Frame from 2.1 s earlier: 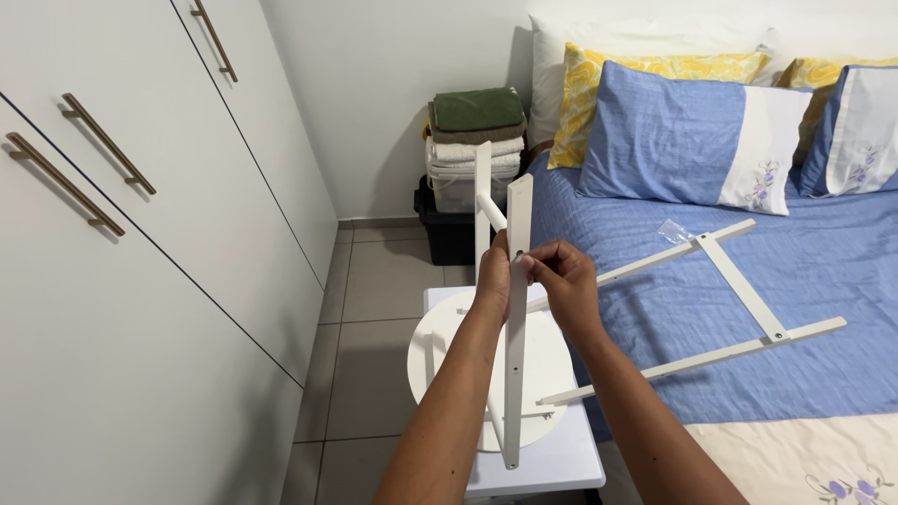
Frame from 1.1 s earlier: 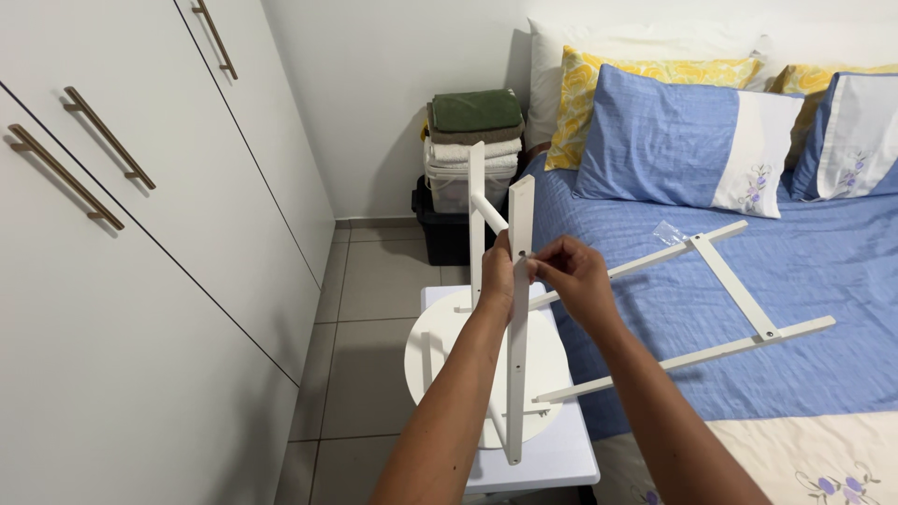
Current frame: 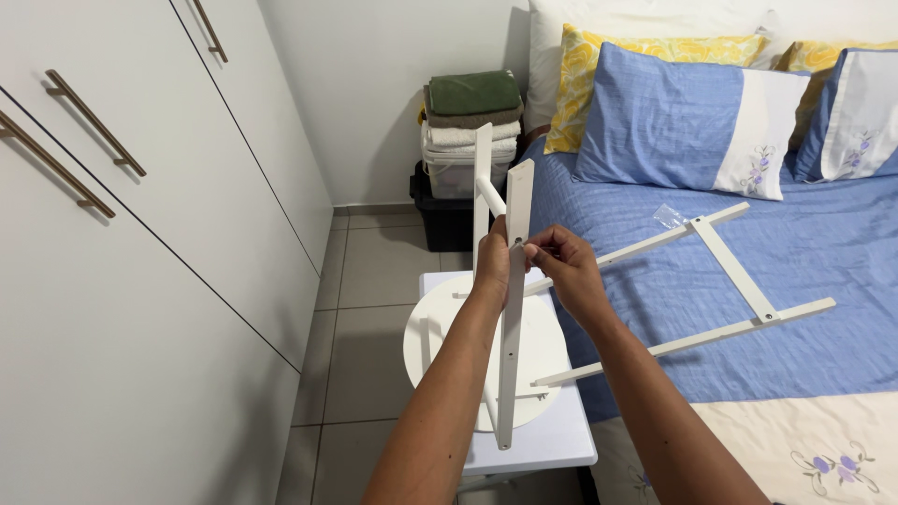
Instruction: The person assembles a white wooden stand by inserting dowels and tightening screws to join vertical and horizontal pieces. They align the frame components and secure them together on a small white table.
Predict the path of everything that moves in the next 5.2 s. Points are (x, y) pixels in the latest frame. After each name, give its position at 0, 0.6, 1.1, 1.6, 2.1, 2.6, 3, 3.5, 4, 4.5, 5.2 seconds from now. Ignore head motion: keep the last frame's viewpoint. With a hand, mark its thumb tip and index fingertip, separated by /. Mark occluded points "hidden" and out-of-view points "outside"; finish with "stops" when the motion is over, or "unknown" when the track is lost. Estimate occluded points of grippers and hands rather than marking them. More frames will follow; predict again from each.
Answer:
white leg frame with round dowels: (511, 306) (512, 305) (514, 305) (513, 306) (509, 314) (514, 311) (513, 309) (518, 309) (520, 332) (519, 314) (519, 319)
small metal Allen key: (525, 243) (528, 241) (533, 245) (529, 246) (536, 259) (535, 255) (522, 255) (526, 255) (517, 270) (502, 256) hidden
left hand: (506, 214)/(527, 237) (510, 214)/(527, 236) (515, 217)/(532, 237) (511, 217)/(531, 235) (520, 217)/(529, 239) (517, 212)/(521, 231) (507, 212)/(514, 229) (508, 218)/(525, 237) (516, 233)/(540, 242) (507, 222)/(521, 241) (513, 235)/(529, 230)
right hand: (527, 246)/(527, 251) (532, 242)/(533, 246) (531, 250)/(536, 254) (527, 249)/(530, 252) (535, 266)/(552, 266) (537, 260)/(564, 271) (524, 261)/(541, 282) (526, 255)/(533, 292) (541, 265)/(511, 281) (521, 254)/(524, 283) (507, 249)/(528, 263)

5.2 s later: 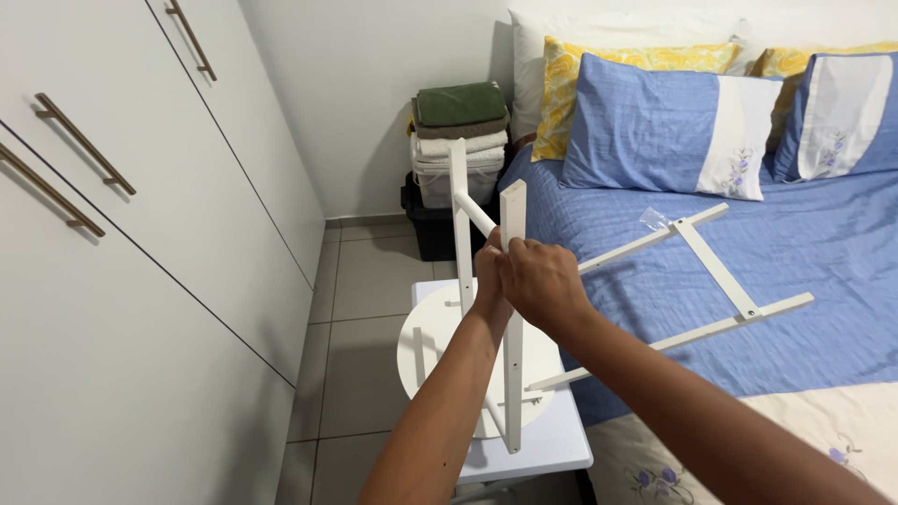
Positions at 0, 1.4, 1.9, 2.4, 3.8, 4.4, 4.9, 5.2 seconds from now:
white leg frame with round dowels: (512, 323) (517, 319) (522, 323) (518, 325) (455, 245) stops
left hand: (504, 240)/(519, 235) (505, 230)/(519, 240) (507, 231)/(522, 244) (500, 226)/(515, 241) (375, 118)/(392, 133) (374, 120)/(404, 130) (344, 145)/(388, 142) (345, 144)/(388, 143)
right hand: (498, 254)/(519, 267) (515, 234)/(527, 260) (516, 230)/(530, 262) (510, 264)/(509, 282) (512, 325)/(500, 324) (509, 322)/(517, 334) (531, 291)/(515, 321) (528, 292)/(514, 323)

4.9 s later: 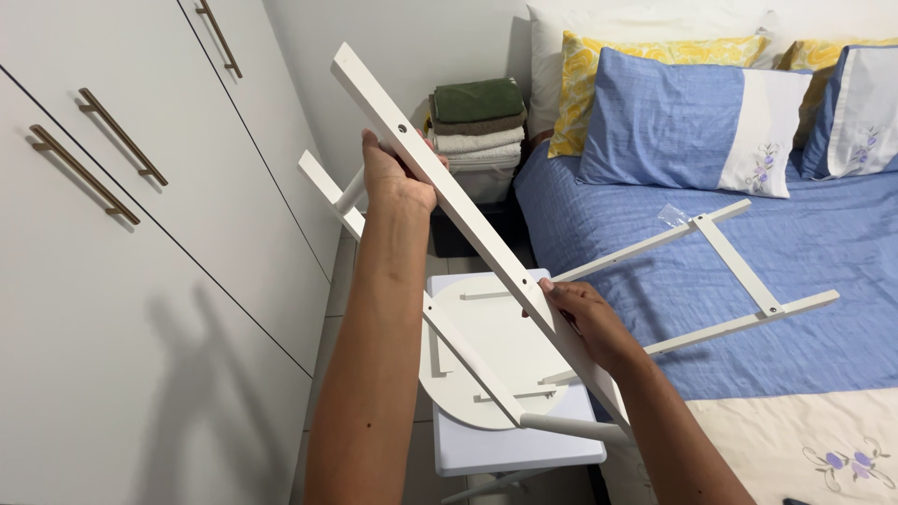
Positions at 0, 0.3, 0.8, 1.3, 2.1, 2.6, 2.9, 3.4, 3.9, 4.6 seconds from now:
white leg frame with round dowels: (477, 238) (476, 238) (480, 240) (476, 239) (447, 253) (431, 244) (423, 248) (439, 240) (458, 245) (467, 233)
left hand: (362, 136)/(405, 133) (362, 135)/(405, 134) (370, 133)/(405, 137) (379, 147)/(429, 152) (378, 254)/(382, 281) (370, 234)/(388, 253) (365, 229)/(386, 244) (472, 269)/(482, 257) (500, 289)/(482, 258) (512, 288)/(499, 254)
right hand: (545, 284)/(528, 313) (543, 285)/(528, 315) (533, 312)/(525, 315) (517, 308)/(517, 312) (546, 306)/(563, 304) (520, 329)/(535, 316) (517, 332)/(533, 315) (505, 328)/(523, 311) (500, 342)/(522, 338) (497, 341)/(521, 340)

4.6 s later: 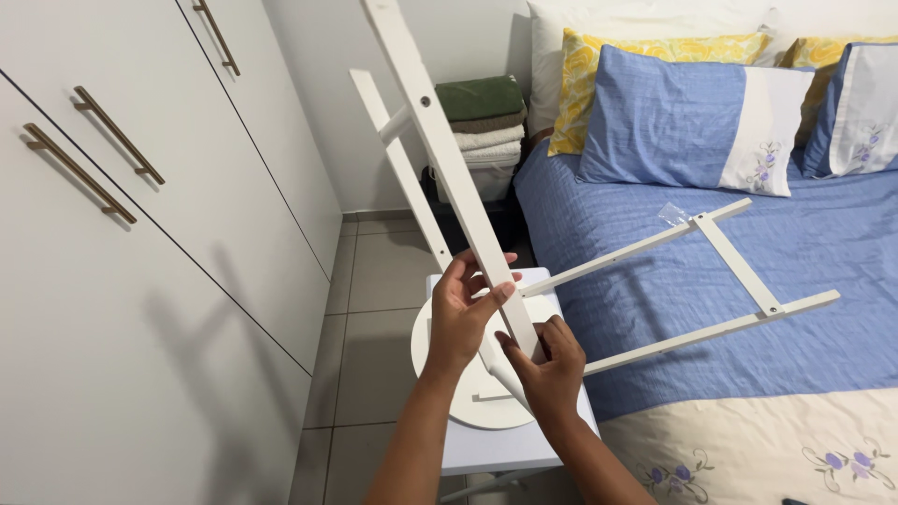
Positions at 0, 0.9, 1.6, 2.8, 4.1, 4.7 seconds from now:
white leg frame with round dowels: (466, 231) (523, 270) (523, 281) (523, 285) (530, 260) (530, 265)
left hand: (511, 286)/(498, 252) (511, 330)/(513, 313) (507, 333)/(522, 316) (488, 307)/(493, 296) (553, 317)/(547, 305) (550, 317)/(544, 304)
right hand: (496, 340)/(519, 339) (553, 268)/(559, 277) (574, 273)/(576, 280) (571, 278)/(572, 287) (662, 335)/(667, 341) (684, 322)/(692, 328)

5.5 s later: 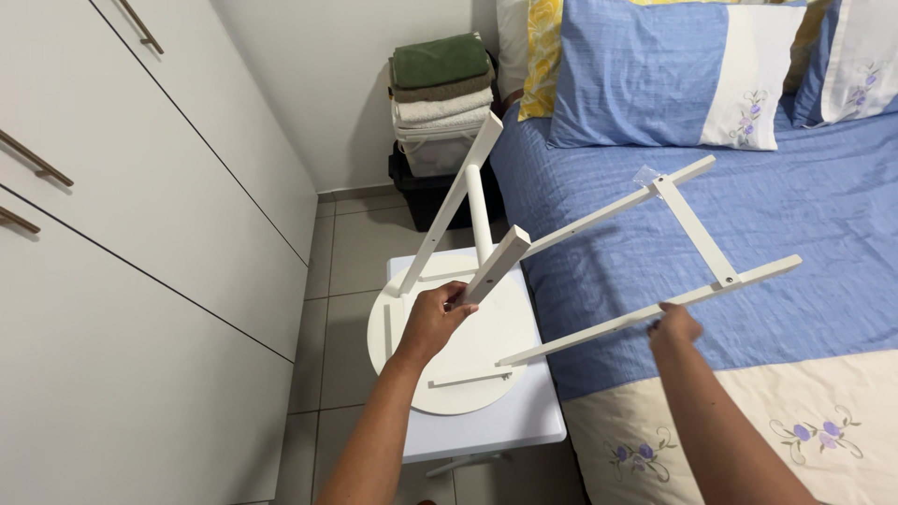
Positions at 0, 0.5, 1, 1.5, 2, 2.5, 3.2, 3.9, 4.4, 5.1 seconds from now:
white leg frame with round dowels: (449, 257) (438, 258) (434, 260) (436, 276) (433, 276) (434, 278) (420, 272) (488, 269) stops
left hand: (479, 306)/(473, 293) (461, 310)/(460, 296) (453, 312)/(451, 300) (433, 303)/(433, 313) (437, 308)/(437, 316) (438, 309)/(438, 319) (396, 270)/(399, 284) (443, 211)/(428, 188) (515, 318)/(515, 309) (501, 327)/(502, 319)
right hand: (658, 299)/(663, 305) (478, 287)/(473, 270) (454, 298)/(456, 292) (429, 304)/(428, 293) (427, 307)/(426, 295) (429, 309)/(428, 298) (495, 254)/(499, 245) (525, 249)/(541, 279) (539, 263)/(540, 293) (522, 283)/(525, 313)

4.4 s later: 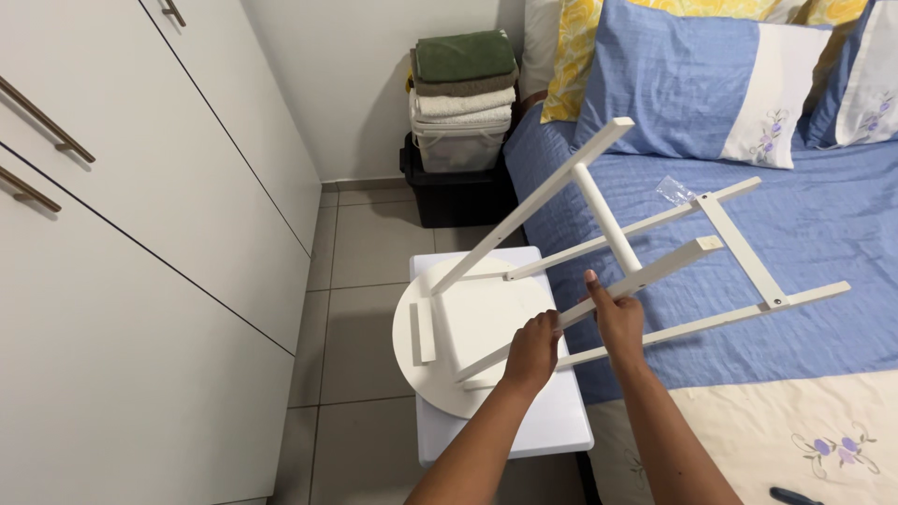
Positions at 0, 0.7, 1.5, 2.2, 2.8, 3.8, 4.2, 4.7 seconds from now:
white leg frame with round dowels: (540, 274) (534, 277) (530, 273) (524, 279) (519, 283) (530, 282) stops
white leg frame with flat crossbar: (685, 269) (685, 269) (685, 269) (685, 272) (637, 247) (647, 254) stops
small metal Allen key: hidden hidden (590, 334) (636, 318) (683, 301) hidden hidden hidden
left hand: (557, 329)/(557, 320) (542, 338)/(544, 329) (543, 332)/(534, 321) (536, 329)/(525, 319) (533, 335)/(523, 321) (541, 338)/(534, 333) stops
right hand: (589, 275)/(584, 305) (567, 294)/(566, 325) (581, 330)/(586, 319) (701, 309)/(714, 322) (658, 289)/(662, 291) (701, 286)/(692, 284) stops

